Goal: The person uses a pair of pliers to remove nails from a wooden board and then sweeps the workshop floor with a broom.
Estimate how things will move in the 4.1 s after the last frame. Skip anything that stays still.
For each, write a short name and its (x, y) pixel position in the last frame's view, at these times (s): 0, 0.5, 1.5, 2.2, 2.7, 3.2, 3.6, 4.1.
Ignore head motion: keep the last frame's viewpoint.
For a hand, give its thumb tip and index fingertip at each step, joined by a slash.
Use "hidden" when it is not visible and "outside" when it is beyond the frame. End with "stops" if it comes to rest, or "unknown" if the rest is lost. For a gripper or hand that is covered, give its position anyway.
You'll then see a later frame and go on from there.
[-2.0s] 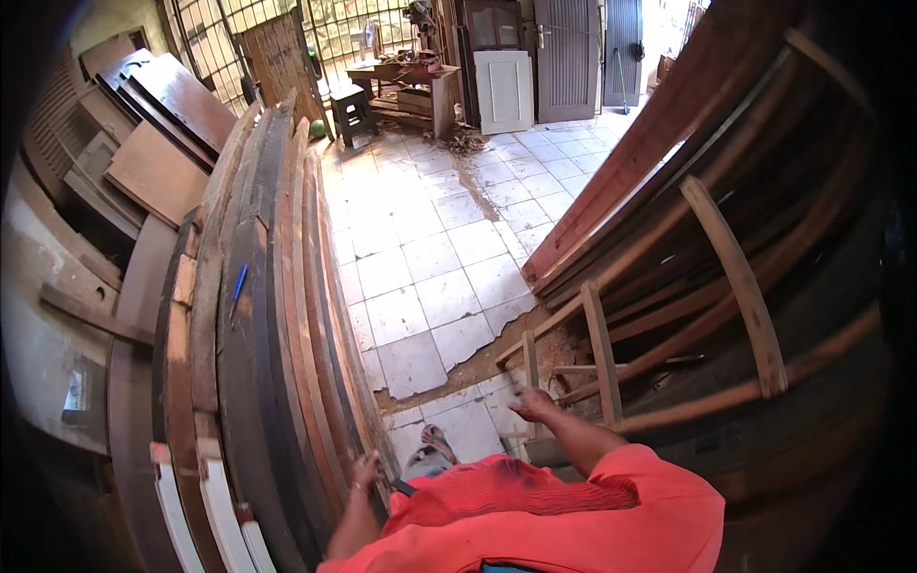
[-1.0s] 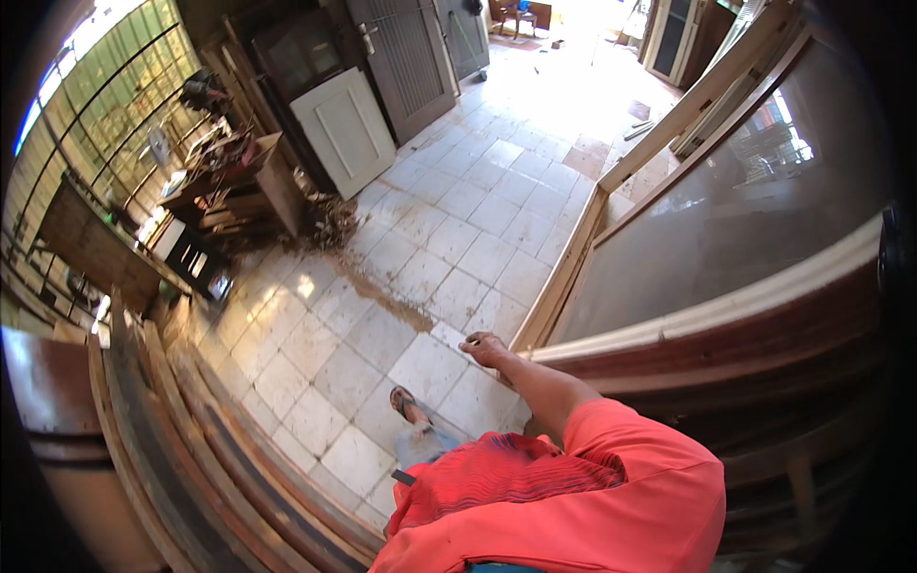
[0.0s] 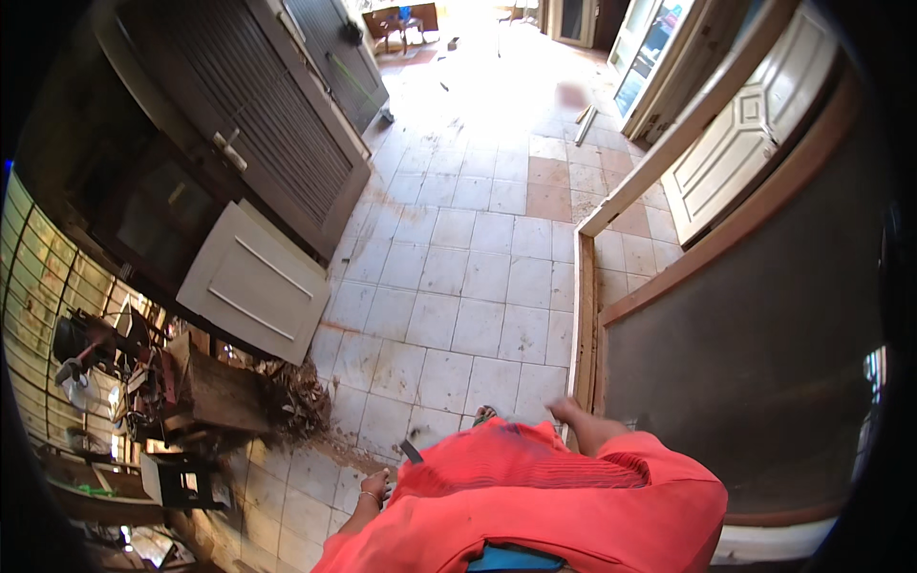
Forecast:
broom with green handle: (360, 87) (360, 87) (360, 87) (360, 87) (360, 87) (358, 99) (384, 73) (448, 40)
left hand: (378, 468)/(380, 473) (393, 356)/(393, 363) (404, 158)/(404, 165) (387, 96)/(387, 100) (373, 81)/(371, 85) (337, 81)/(335, 93) (382, 61)/(382, 63) (455, 35)/(457, 36)
right hand: (539, 410)/(547, 412) (480, 224)/(483, 230) (507, 122)/(511, 127) (485, 124)/(489, 128) (442, 59)/(445, 62) (454, 60)/(459, 64) (448, 55)/(452, 59) (465, 24)/(459, 26)

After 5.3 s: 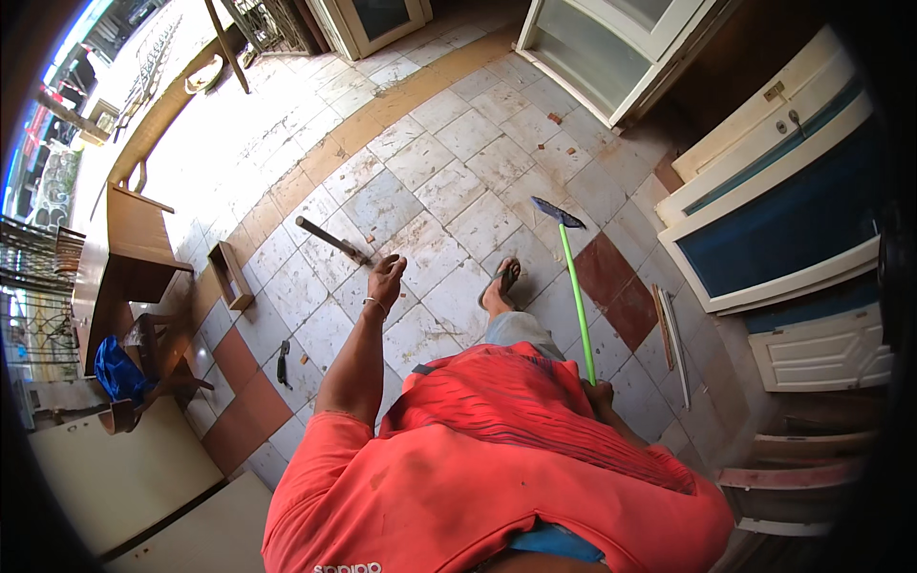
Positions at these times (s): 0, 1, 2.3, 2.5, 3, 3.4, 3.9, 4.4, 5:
broom with green handle: (576, 294) (513, 84) (520, 59) (545, 96) (531, 73) (536, 58) (615, 172) (603, 130) (549, 264)
left hand: (403, 259)/(399, 258) (377, 143)/(374, 149) (412, 15)/(406, 24) (412, 34)/(408, 43) (417, 50)/(414, 59) (424, 51)/(418, 60) (479, 76)/(474, 84) (504, 57)/(501, 61) (459, 114)/(457, 119)
right hand: (583, 380)/(591, 389) (533, 107)/(547, 119) (543, 64)/(545, 70) (575, 103)/(578, 114) (560, 92)/(564, 94) (558, 69)/(557, 71) (662, 206)/(661, 210) (610, 156)/(611, 159) (522, 314)/(518, 328)

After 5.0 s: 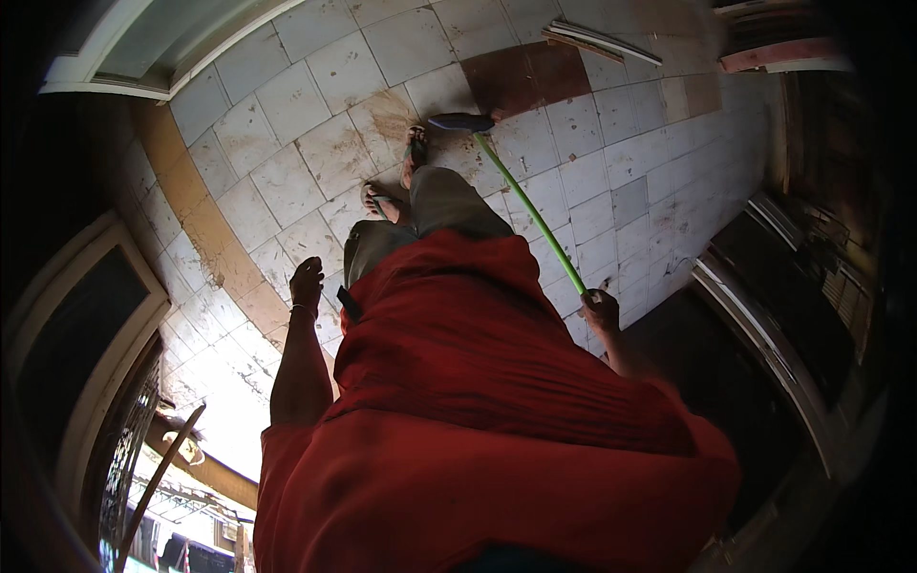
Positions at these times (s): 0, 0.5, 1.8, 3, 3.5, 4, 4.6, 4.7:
broom with green handle: (527, 208) (563, 112) (615, 201) (542, 216) (350, 134) (195, 103) (149, 158) (156, 144)
left hand: (316, 260)/(316, 256) (325, 249)/(322, 243) (468, 335)/(459, 328) (480, 359)/(479, 356) (403, 355)/(401, 348) (380, 327)/(382, 325) (179, 349)/(187, 343) (184, 338)/(192, 334)
right hand: (582, 291)/(586, 293) (585, 181)/(587, 175) (634, 250)/(630, 241) (595, 248)/(602, 250) (438, 149)/(451, 155) (255, 109)/(270, 111) (199, 123)/(204, 111) (200, 113)/(202, 104)

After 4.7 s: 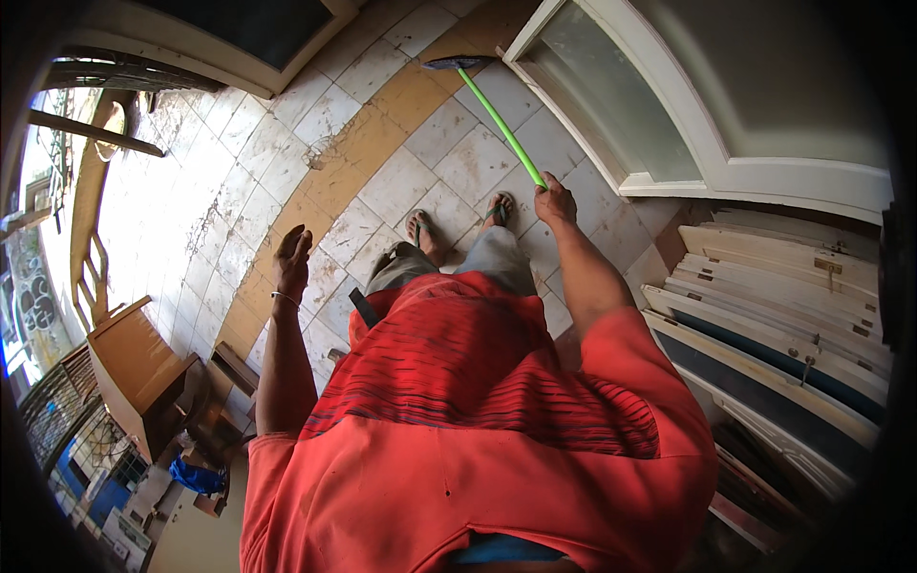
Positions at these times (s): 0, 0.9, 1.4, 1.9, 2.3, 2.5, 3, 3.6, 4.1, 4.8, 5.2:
broom with green handle: (499, 122) (467, 104) (516, 278) (523, 265) (373, 110) (346, 156) (412, 292) (256, 270) (140, 227) (90, 196) (60, 237)
left hand: (306, 234)/(304, 229) (349, 193)/(344, 189) (330, 239)/(328, 240) (362, 244)/(358, 242) (293, 313)/(292, 307) (332, 391)/(336, 390) (316, 369)/(318, 367) (238, 350)/(244, 345) (239, 388)/(245, 387) (163, 320)/(168, 319) (75, 231)/(75, 225)
right hand: (540, 188)/(545, 181) (509, 173)/(507, 158) (556, 368)/(556, 372) (557, 377)/(563, 381) (425, 153)/(424, 151) (394, 181)/(395, 185) (511, 332)/(515, 318) (324, 320)/(333, 316) (160, 238)/(162, 231) (77, 179)/(83, 174) (46, 249)/(49, 241)

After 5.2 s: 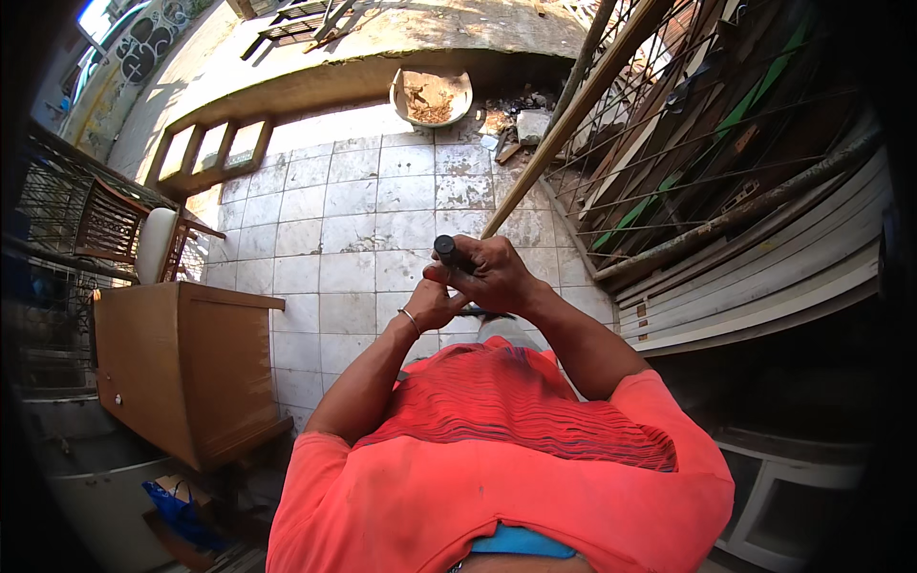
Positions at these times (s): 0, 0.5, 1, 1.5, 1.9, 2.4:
broom with green handle: (453, 264) (361, 222) (395, 162) (467, 149) (518, 173) (539, 188)
long yellowish wooden plank: (580, 107) (615, 102) (676, 188) (754, 337) (812, 305) (763, 268)
left hand: (469, 291)/(456, 260) (357, 203)/(359, 208) (399, 142)/(399, 152) (476, 136)/(473, 143) (531, 153)/(526, 158) (559, 170)/(552, 177)
right hand: (447, 269)/(455, 252) (615, 42)/(639, 40) (674, 122)/(690, 122) (782, 263)/(790, 309) (789, 257)/(797, 307) (775, 246)/(788, 264)

